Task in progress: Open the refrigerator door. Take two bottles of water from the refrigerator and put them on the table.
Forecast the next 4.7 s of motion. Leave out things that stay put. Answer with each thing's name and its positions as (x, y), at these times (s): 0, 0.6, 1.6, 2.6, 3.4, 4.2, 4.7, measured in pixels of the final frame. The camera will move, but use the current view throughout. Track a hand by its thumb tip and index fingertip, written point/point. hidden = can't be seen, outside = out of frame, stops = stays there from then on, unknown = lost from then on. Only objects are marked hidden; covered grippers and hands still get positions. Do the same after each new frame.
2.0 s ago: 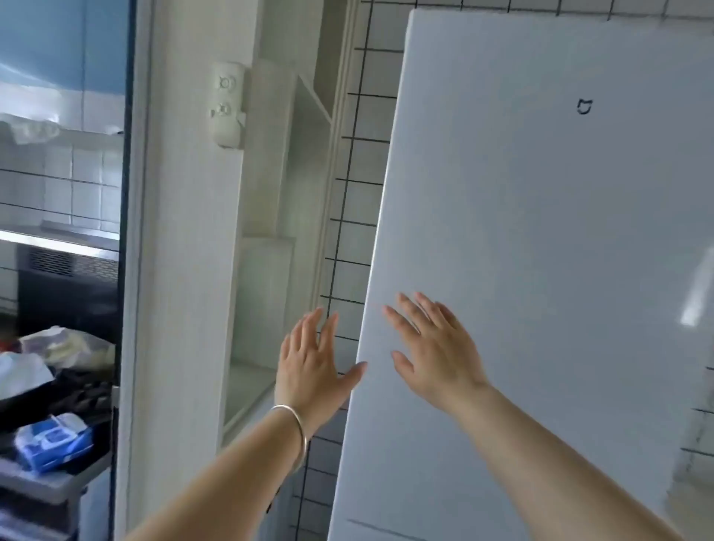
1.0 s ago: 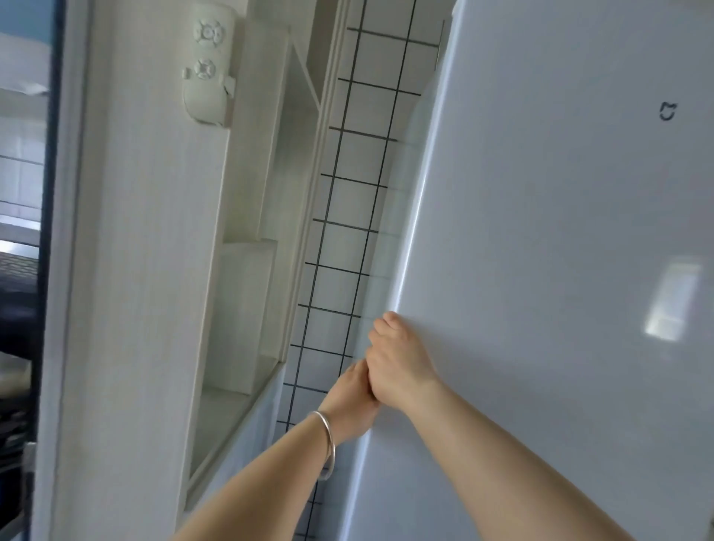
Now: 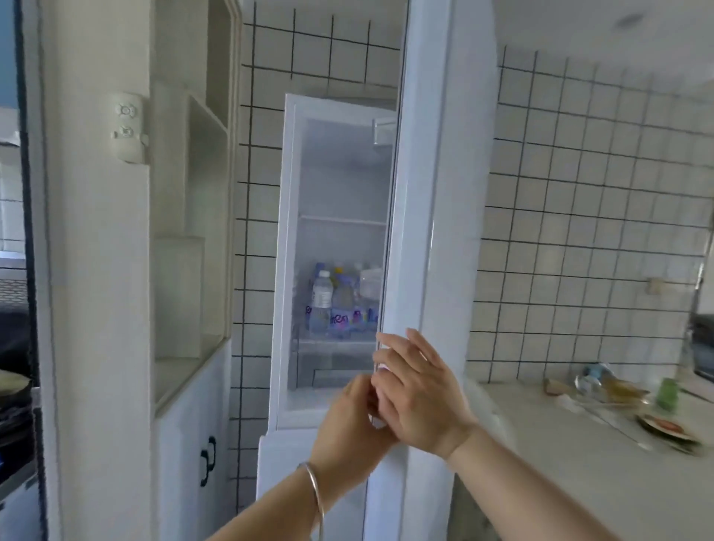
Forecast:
white refrigerator door: (435, 279) (582, 308) (558, 273) (593, 311) stops
clear water bottle with white cap: (321, 303) (321, 303) (321, 303) (321, 303) (321, 303) (322, 300) (328, 286)
Ganten water bottle with blue cap: (343, 308) (343, 308) (343, 308) (343, 308) (343, 308) (344, 304) (351, 289)
left hand: (402, 423)/(390, 401) (611, 428)/(616, 391) (687, 429)/outside (461, 386)/(467, 371) (330, 329)/(322, 317) (331, 303)/(322, 301) (338, 285)/(332, 288)
right hand: (381, 376)/(383, 376) (653, 403)/(687, 373) outside (499, 378)/(493, 375) (347, 327)/(356, 319) (331, 308)/(343, 297) (336, 293)/(351, 283)

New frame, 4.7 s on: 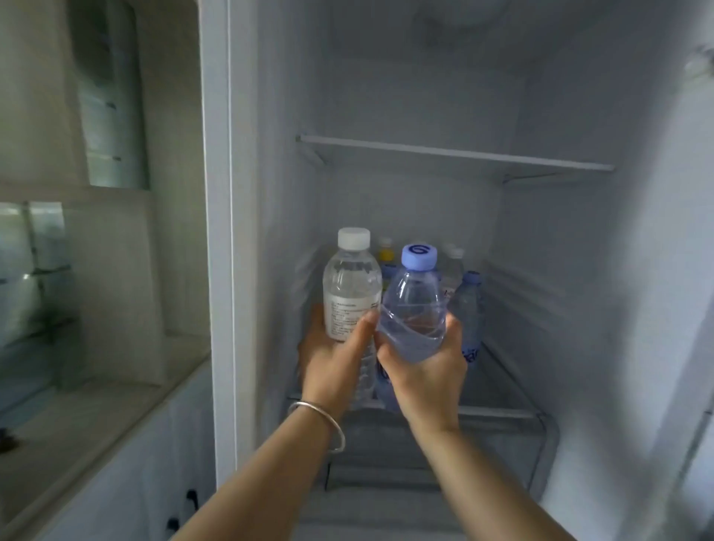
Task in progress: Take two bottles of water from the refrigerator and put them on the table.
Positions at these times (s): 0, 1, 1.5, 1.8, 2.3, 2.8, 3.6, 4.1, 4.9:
clear water bottle with white cap: (351, 316) hidden hidden hidden hidden outside outside (681, 457) (656, 453)
Ganten water bottle with blue cap: (412, 326) hidden hidden hidden hidden hidden outside outside (700, 464)

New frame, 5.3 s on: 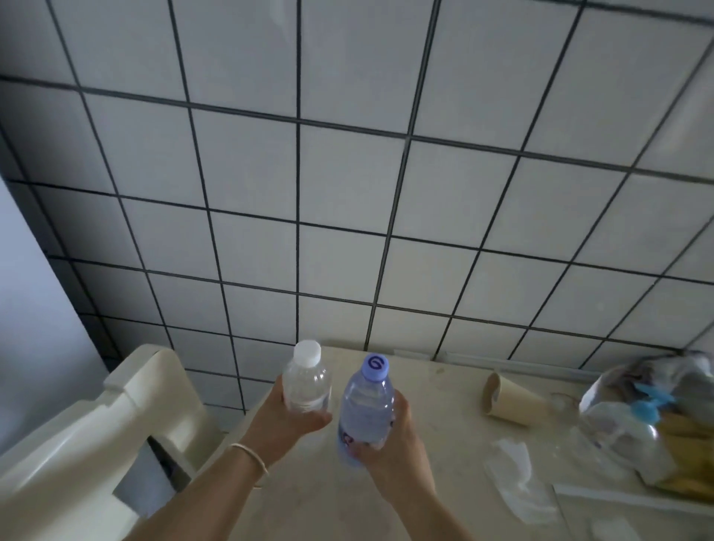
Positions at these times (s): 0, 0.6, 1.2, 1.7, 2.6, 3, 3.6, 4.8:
left hand: (334, 423)/(315, 392) outside/(275, 443) unknown
right hand: (349, 443)/(365, 411) outside/(646, 520) unknown

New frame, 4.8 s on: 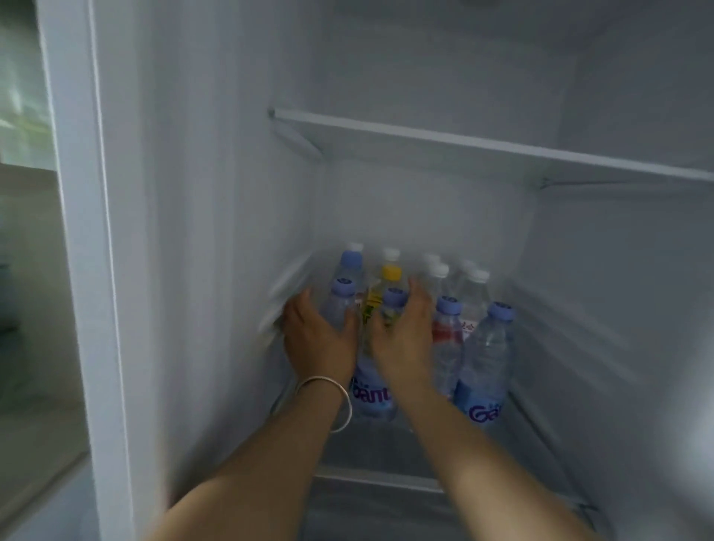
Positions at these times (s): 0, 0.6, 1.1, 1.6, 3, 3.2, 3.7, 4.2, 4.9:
Ganten water bottle with blue cap: (339, 329) (337, 341) (328, 359) (348, 396) hidden hidden hidden hidden outside
Ganten water bottle with blue cap: (382, 355) (377, 355) (377, 358) (402, 394) hidden hidden hidden hidden outside
left hand: (354, 303)/(310, 290) (356, 300)/(335, 298) (355, 310)/(340, 312) (379, 321)/(363, 327) unknown
right hand: (375, 307)/(404, 277) (371, 299)/(385, 289) (360, 315)/(378, 310) (384, 321)/(388, 326) unknown

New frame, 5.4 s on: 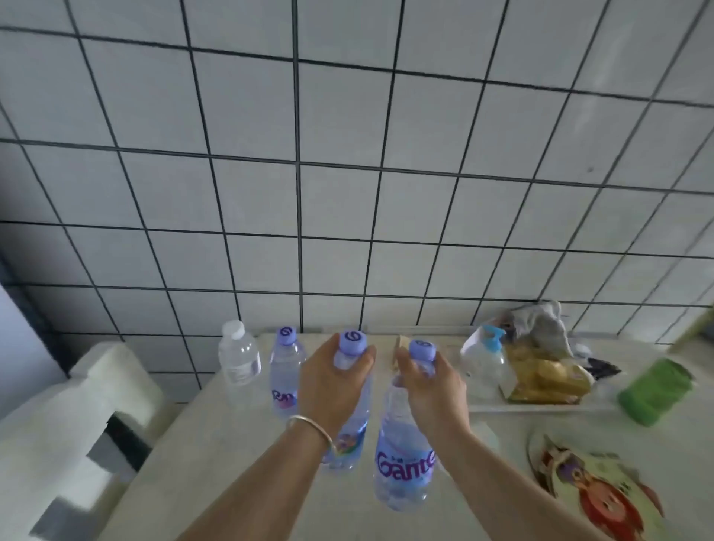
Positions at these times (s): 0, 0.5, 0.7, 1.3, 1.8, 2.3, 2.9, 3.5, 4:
Ganten water bottle with blue cap: (347, 402) (340, 366) stops
Ganten water bottle with blue cap: (408, 427) (385, 372) stops
left hand: (369, 346)/(361, 361) (354, 328)/(347, 334) (359, 329)/(352, 337) (367, 332)/(344, 306) (369, 370)/(355, 334) unknown
right hand: (400, 346)/(405, 361) (378, 334)/(385, 344) (373, 332)/(380, 341) (376, 342)/(389, 327) (455, 337)/(460, 320) unknown

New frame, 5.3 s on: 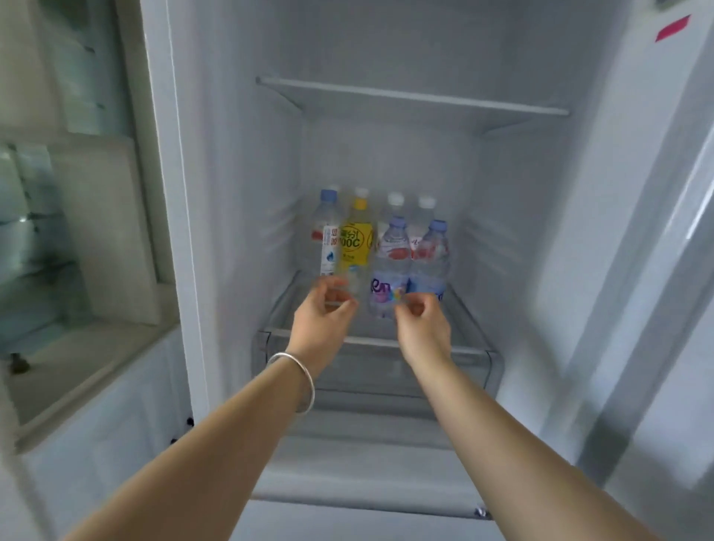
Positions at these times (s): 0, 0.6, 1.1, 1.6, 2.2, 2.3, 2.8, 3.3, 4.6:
Ganten water bottle with blue cap: (390, 269) (390, 264) (393, 264) (378, 263) outside outside hidden hidden outside
Ganten water bottle with blue cap: (430, 265) (427, 266) (430, 267) (426, 267) outside outside hidden hidden outside
left hand: (351, 299)/(348, 282) (413, 282)/(387, 257) (410, 275)/(389, 259) (407, 272)/(384, 264) outside/(470, 483) outside unknown
right hand: (400, 299)/(404, 294) (421, 282)/(436, 270) (408, 274)/(427, 272) (400, 271)/(428, 267) outside outside unknown

